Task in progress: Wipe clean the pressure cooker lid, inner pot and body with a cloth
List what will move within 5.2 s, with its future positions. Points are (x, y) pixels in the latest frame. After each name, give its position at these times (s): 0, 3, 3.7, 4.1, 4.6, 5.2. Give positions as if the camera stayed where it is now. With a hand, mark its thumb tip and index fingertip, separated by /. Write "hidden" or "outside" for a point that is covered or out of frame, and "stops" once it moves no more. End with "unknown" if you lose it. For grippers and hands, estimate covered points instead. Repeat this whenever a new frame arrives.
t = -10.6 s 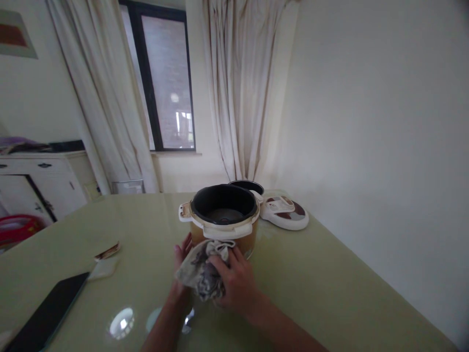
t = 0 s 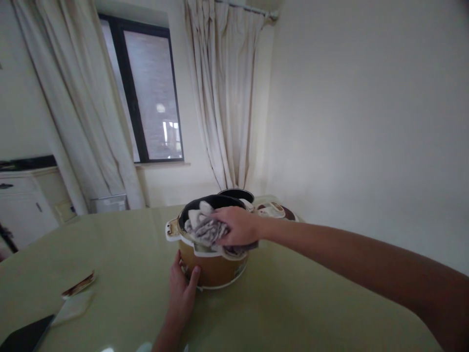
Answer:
grey patterned cloth: (207, 229) (234, 244) (228, 253) (231, 248) (158, 257) (226, 245)
right hand: (215, 238)/(209, 226) (231, 239)/(233, 233) (216, 259)/(220, 241) (220, 255)/(227, 237) (168, 276)/(165, 270) (221, 259)/(222, 238)

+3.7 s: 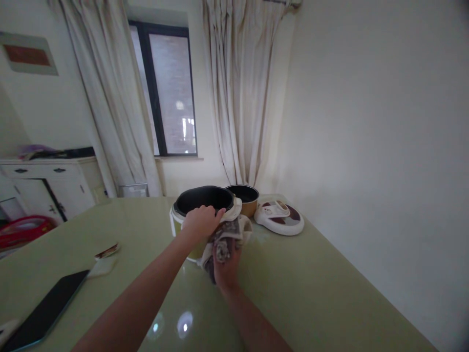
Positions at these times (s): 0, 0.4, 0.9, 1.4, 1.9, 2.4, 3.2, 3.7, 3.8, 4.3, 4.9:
gold and white pressure cooker body: (204, 225) (204, 223) (203, 223) (200, 222) (204, 223) (201, 221) (201, 222) (199, 227) (202, 227) (202, 229) (181, 243)
grey patterned cloth: (226, 242) (229, 239) (165, 237) (225, 236) (154, 222) (187, 264) (229, 258) (237, 249) (239, 247) (231, 253) (213, 270)
left hand: (223, 210)/(211, 219) (214, 212)/(209, 215) (211, 210)/(207, 220) (213, 211)/(208, 220) (212, 210)/(208, 219) (211, 213)/(209, 219) (208, 234)/(203, 215) (232, 221)/(215, 221) (244, 217)/(224, 220) (205, 234)/(193, 228) (216, 233)/(199, 235)
right hand: (214, 246)/(219, 232) (218, 243)/(226, 229) (172, 254)/(170, 250) (219, 248)/(222, 228) (157, 237)/(148, 230) (196, 262)/(192, 262) (225, 255)/(228, 243) unknown

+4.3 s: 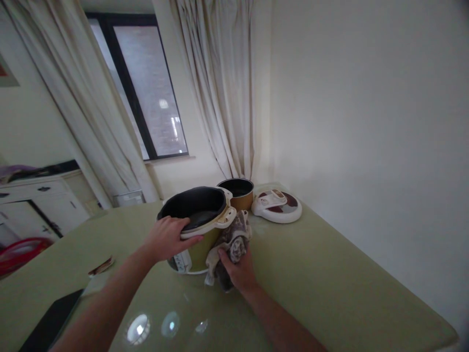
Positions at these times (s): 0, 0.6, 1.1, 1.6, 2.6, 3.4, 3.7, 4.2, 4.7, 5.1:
gold and white pressure cooker body: (195, 231) (172, 250) (178, 244) (179, 238) (185, 238) (184, 238) (183, 239) (184, 237) (181, 240) (184, 234)
grey patterned cloth: (229, 250) (211, 271) (212, 235) (187, 261) (179, 307) (200, 285) (207, 253) (162, 272) (216, 249) (158, 272)
left hand: (199, 235)/(186, 231) (208, 234)/(192, 237) (190, 223)/(181, 241) (173, 212)/(174, 230) (183, 214)/(179, 224) (181, 212)/(180, 223) (181, 212)/(180, 223) (183, 209)/(179, 226) (182, 208)/(180, 230) (180, 209)/(181, 222)
right hand: (221, 249)/(229, 235) (200, 297)/(202, 264) (201, 260)/(204, 232) (189, 277)/(194, 235) (179, 319)/(175, 294) (203, 295)/(200, 268) (200, 262)/(201, 243) (165, 290)/(168, 259) (214, 248)/(212, 234) (155, 293)/(164, 263)

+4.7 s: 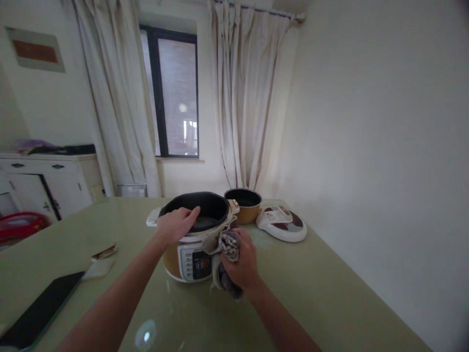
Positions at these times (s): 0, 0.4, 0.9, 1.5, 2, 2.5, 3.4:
grey patterned cloth: (226, 253) (171, 265) (229, 251) (201, 256) (182, 260) (231, 251) (221, 253)
right hand: (224, 252)/(224, 238) (165, 285)/(177, 257) (224, 252)/(226, 243) (198, 265)/(203, 246) (180, 277)/(188, 254) (225, 250)/(227, 242) (218, 252)/(219, 240)

